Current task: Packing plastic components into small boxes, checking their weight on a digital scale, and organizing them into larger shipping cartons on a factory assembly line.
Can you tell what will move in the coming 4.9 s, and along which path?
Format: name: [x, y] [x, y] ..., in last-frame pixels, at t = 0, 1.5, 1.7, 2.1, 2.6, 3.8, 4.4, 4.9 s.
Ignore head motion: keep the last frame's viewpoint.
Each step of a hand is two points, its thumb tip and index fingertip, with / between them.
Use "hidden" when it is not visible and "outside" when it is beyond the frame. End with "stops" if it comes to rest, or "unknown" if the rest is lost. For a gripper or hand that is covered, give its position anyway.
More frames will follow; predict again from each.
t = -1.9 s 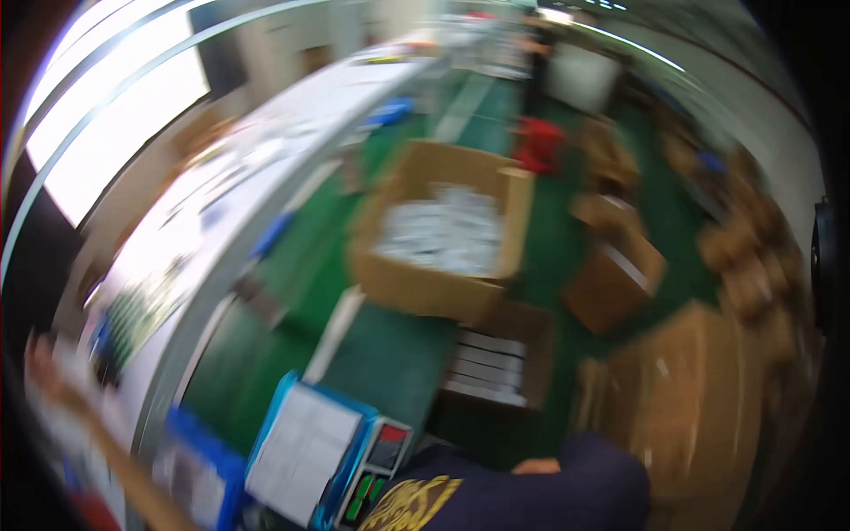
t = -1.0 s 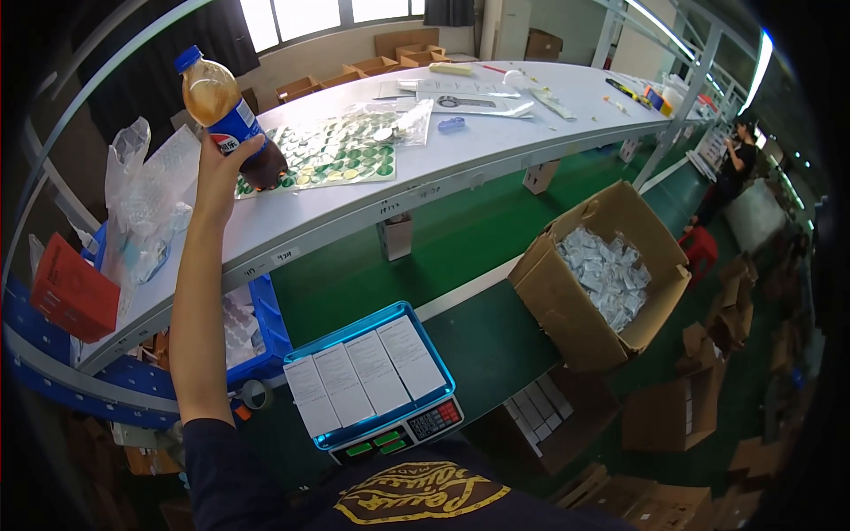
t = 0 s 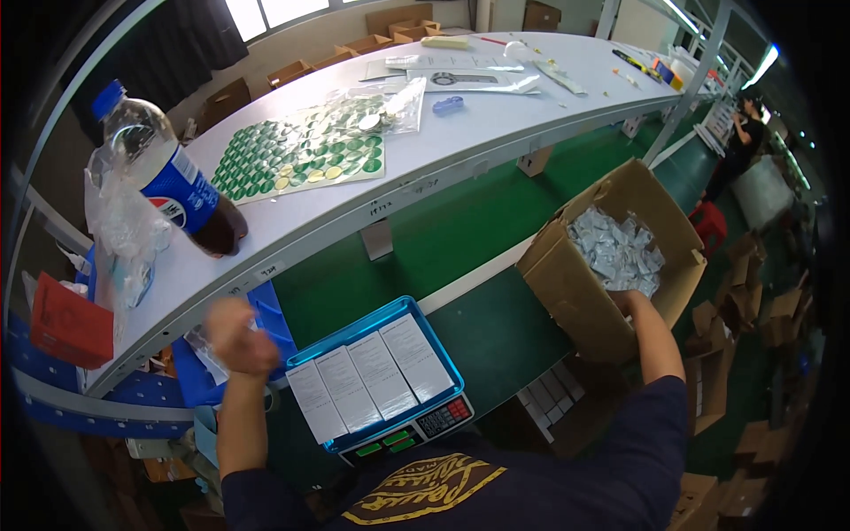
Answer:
small white box: [377, 240] [423, 340] [412, 356] [400, 410] [428, 455] [437, 462] [363, 367] [370, 358]
small bag of plastic components: hidden [444, 346] [419, 351] [404, 402] hidden hidden hidden hidden
left hand: [254, 322]/[239, 305] [450, 346]/[395, 297] [434, 361]/[375, 320] [422, 432]/[366, 390] [424, 431]/[415, 407] [426, 447]/[412, 403] [330, 337]/[333, 330] [242, 422]/[249, 416]
right hand: [598, 309]/[595, 280] [438, 357]/[451, 324] [425, 376]/[417, 357] [431, 437]/[430, 384] [440, 426]/[435, 409] [434, 439]/[415, 425] [381, 423]/[375, 357] [501, 339]/[492, 347]

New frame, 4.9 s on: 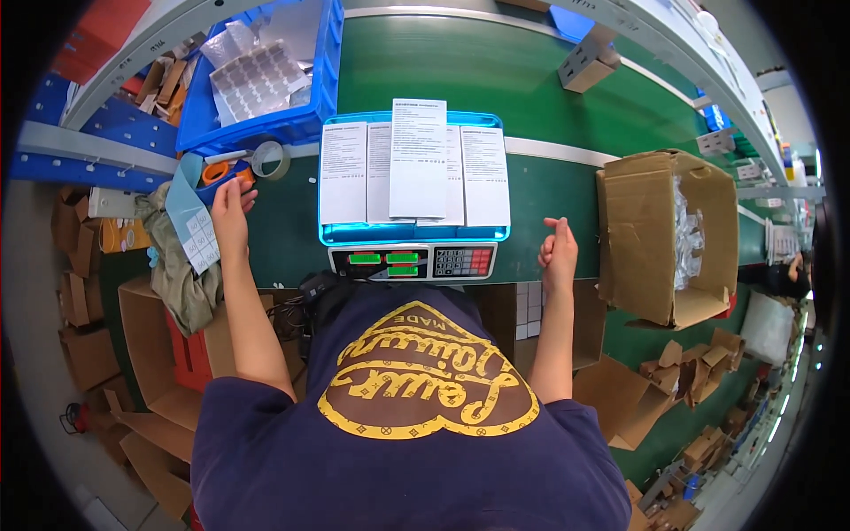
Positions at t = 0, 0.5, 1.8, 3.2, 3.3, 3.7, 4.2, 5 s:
small white box: [418, 159] [418, 159] [299, 174] [456, 271] [467, 266] [477, 241] [458, 235] hidden
row of white boxes: [414, 179] [414, 179] [410, 178] [530, 314] [534, 301] [491, 304] [470, 287] [485, 298]
left hand: [233, 179]/[243, 175] [246, 173]/[254, 169] [297, 181]/[283, 160] [457, 281]/[451, 243] [463, 265]/[457, 246] [488, 235]/[475, 227] [471, 240]/[472, 239] [468, 263]/[471, 255]
right hand: [560, 217]/[544, 220] [558, 211]/[532, 219] [471, 174]/[487, 163] [584, 333]/[593, 333] [580, 317]/[588, 319] [511, 339]/[511, 349] [479, 303]/[477, 309] [479, 292]/[475, 288]

